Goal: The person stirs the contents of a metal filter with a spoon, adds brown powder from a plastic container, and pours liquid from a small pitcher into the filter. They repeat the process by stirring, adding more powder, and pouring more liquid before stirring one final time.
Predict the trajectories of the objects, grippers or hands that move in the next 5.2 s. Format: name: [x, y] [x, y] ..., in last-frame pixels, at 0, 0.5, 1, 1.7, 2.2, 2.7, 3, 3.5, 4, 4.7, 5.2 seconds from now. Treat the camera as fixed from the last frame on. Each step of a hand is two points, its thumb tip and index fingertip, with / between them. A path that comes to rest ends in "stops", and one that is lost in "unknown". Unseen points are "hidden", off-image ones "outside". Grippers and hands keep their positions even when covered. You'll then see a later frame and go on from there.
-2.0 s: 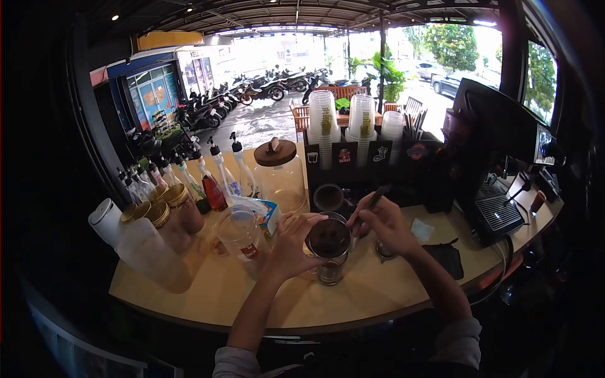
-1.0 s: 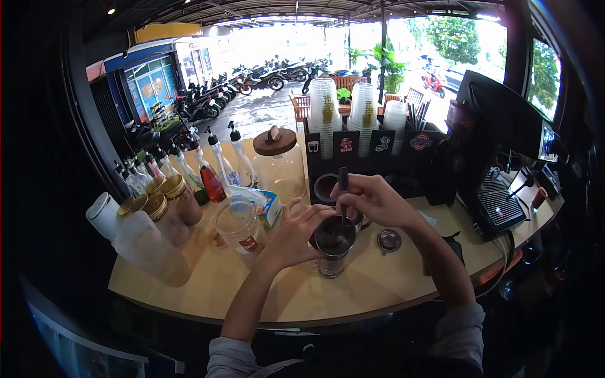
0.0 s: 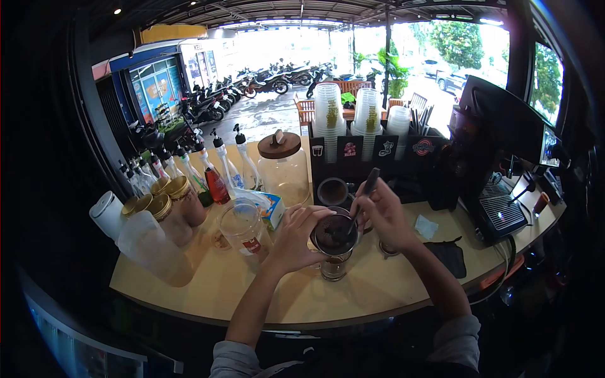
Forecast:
metal spoon: [361, 203] [359, 209] [362, 204] [354, 198] [360, 209] [377, 203] [371, 206] [359, 213] [353, 217] [339, 214] [319, 219]
right hand: [359, 196]/[357, 192] [360, 199]/[361, 191] [362, 196]/[361, 189] [353, 195]/[352, 194] [364, 196]/[364, 189] [397, 189]/[397, 184] [389, 194]/[388, 189] [368, 203]/[370, 197] [358, 208]/[361, 203] [367, 203]/[366, 198] [360, 222]/[361, 228]

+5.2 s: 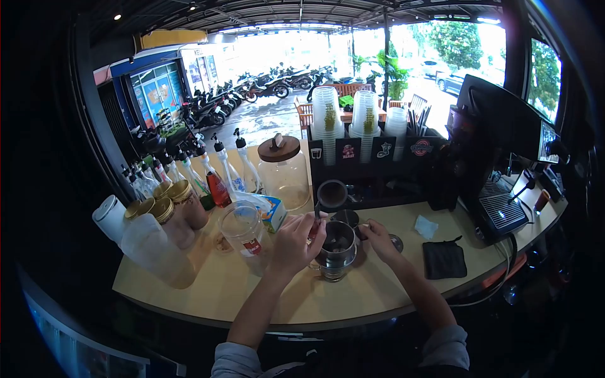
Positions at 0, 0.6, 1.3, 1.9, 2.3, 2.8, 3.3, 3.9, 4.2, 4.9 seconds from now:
metal spoon: [317, 219] [312, 217] [312, 218] [313, 219] [313, 219] [311, 216] [309, 218] [310, 216] [310, 216] [298, 230]
small steel pitcher: [348, 220] [362, 208] [353, 215] [352, 217] [352, 217] [354, 220] [342, 219] [354, 227] [358, 220] [364, 215]
right hand: [359, 223]/[360, 229] [384, 193]/[392, 199] [372, 201]/[382, 201] [369, 203]/[381, 201] [368, 203]/[378, 200] [370, 206]/[382, 204] [356, 207]/[367, 202] [367, 218]/[380, 214] [370, 210]/[382, 206] [380, 203]/[385, 208]

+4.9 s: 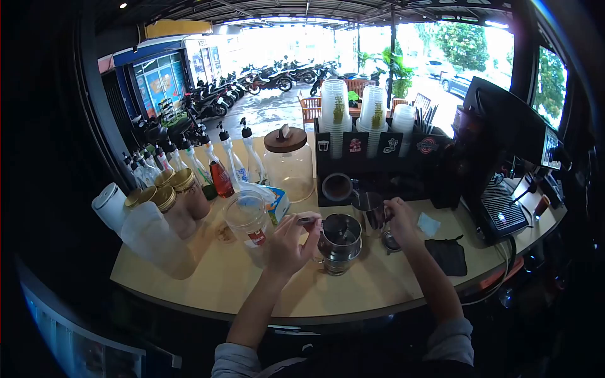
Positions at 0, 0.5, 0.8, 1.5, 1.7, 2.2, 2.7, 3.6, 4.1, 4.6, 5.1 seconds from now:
metal spoon: [306, 221] [306, 225] [277, 234] [304, 261] stops
small steel pitcher: [370, 209] [361, 217] stops
clear plastic powder container with red label: [251, 232] [251, 232] [251, 232] [251, 232] [251, 232] [251, 236] [258, 237] [258, 237] [260, 235] [263, 231] [273, 226]
white plastic scoop: hidden hidden hidden hidden hidden [258, 244] [257, 245] [255, 246] [262, 231] [270, 221] [282, 215]
left hand: [317, 221]/[316, 215] [307, 224]/[303, 219] [274, 237]/[270, 232] [302, 271]/[305, 264] [303, 272]/[303, 266] [264, 257]/[241, 228] [268, 265]/[260, 229] [267, 266]/[258, 226] [268, 268]/[261, 230] [273, 266]/[256, 227] [284, 261]/[260, 227]
right hand: [385, 198]/[390, 203] [376, 211]/[380, 216] [379, 215]/[381, 213] [377, 205]/[380, 196] [323, 222]/[322, 212] [240, 213]/[244, 212] [271, 239]/[275, 229] [260, 230]/[261, 230] [264, 224]/[260, 224] [277, 212]/[274, 212] [293, 205]/[288, 204]

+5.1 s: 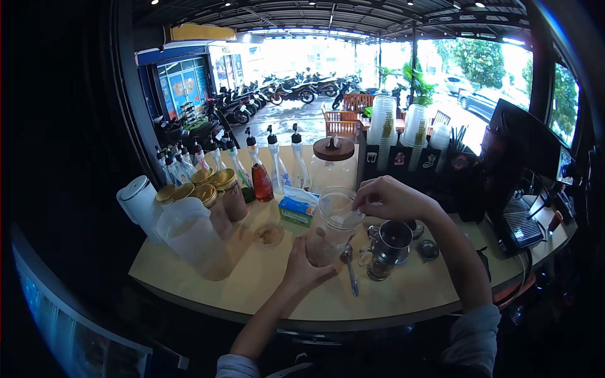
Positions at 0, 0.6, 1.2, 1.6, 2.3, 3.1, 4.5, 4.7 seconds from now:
clear plastic powder container with red label: [332, 230] [312, 232] [310, 234] [309, 234] [308, 234] [307, 234] [315, 233] [315, 233]
white plastic scoop: [347, 217] [403, 215] [412, 220] [411, 221] [411, 231] [401, 220] hidden hidden
left hand: [334, 264]/[310, 231] [333, 262]/[309, 242] [332, 263]/[310, 242] [333, 262]/[311, 242] [333, 263]/[311, 241] [330, 262]/[297, 240] [386, 258]/[375, 230] [386, 258]/[378, 233]
right hand: [364, 207]/[357, 207] [429, 215]/[425, 211] [435, 225]/[432, 219] [435, 226]/[431, 220] [439, 236]/[434, 229] [429, 230]/[424, 221] [416, 225]/[412, 229] [423, 215]/[421, 222]

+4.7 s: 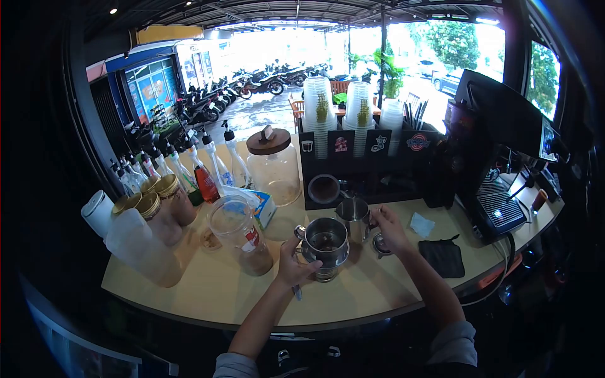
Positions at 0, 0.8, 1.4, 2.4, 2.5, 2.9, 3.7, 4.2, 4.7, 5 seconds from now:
metal spoon: [298, 292] [298, 292] [298, 292] [298, 292] [298, 292] [298, 292] [298, 292] [292, 269] [279, 270] [295, 248]
small steel pitcher: [354, 216] [350, 202] [342, 208] [342, 208] [342, 207] [341, 204] [343, 207] [357, 211] [344, 219] [344, 213]
left hand: [322, 260]/[313, 231] [321, 262]/[313, 231] [320, 260]/[314, 232] [320, 259]/[315, 232] [320, 259]/[315, 232] [320, 260]/[314, 234] [319, 258]/[314, 232] [295, 266]/[285, 269] [283, 265]/[280, 273] [295, 231]/[288, 243]
right hand: [372, 207]/[371, 214] [361, 180]/[375, 181] [349, 189]/[365, 184] [348, 190]/[363, 183] [348, 189]/[364, 183] [347, 186]/[362, 180] [350, 187]/[366, 183] [370, 190]/[378, 195] [359, 212]/[361, 213] [341, 253]/[334, 226]

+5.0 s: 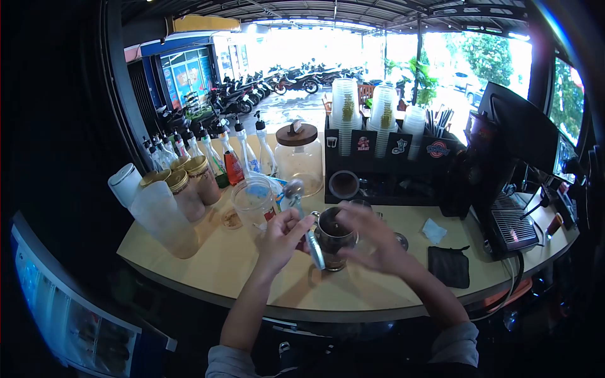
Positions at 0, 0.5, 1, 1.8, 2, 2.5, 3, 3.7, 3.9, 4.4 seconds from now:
metal coffee filter: [335, 230] [335, 230] [335, 228] [336, 225] [335, 225] [336, 223] [338, 215] stops
metal spoon: [305, 227] [361, 213] [344, 210] [344, 213] [343, 212] [339, 222] [344, 219] [361, 211] [363, 207] [365, 206]
left hand: [309, 213]/[301, 224] [336, 234]/[320, 199] [343, 245]/[331, 207] [335, 242]/[333, 205] [335, 242]/[332, 205] [338, 241]/[332, 205] [338, 235]/[336, 192] [334, 235]/[340, 191] stops
right hand: [348, 239]/[343, 211] [378, 211]/[372, 208] [359, 226]/[356, 220] [363, 223]/[359, 217] [362, 222]/[357, 216] [343, 245]/[343, 235] [352, 245]/[351, 235] [389, 198]/[379, 199] [388, 190]/[378, 195] [385, 188]/[377, 193]

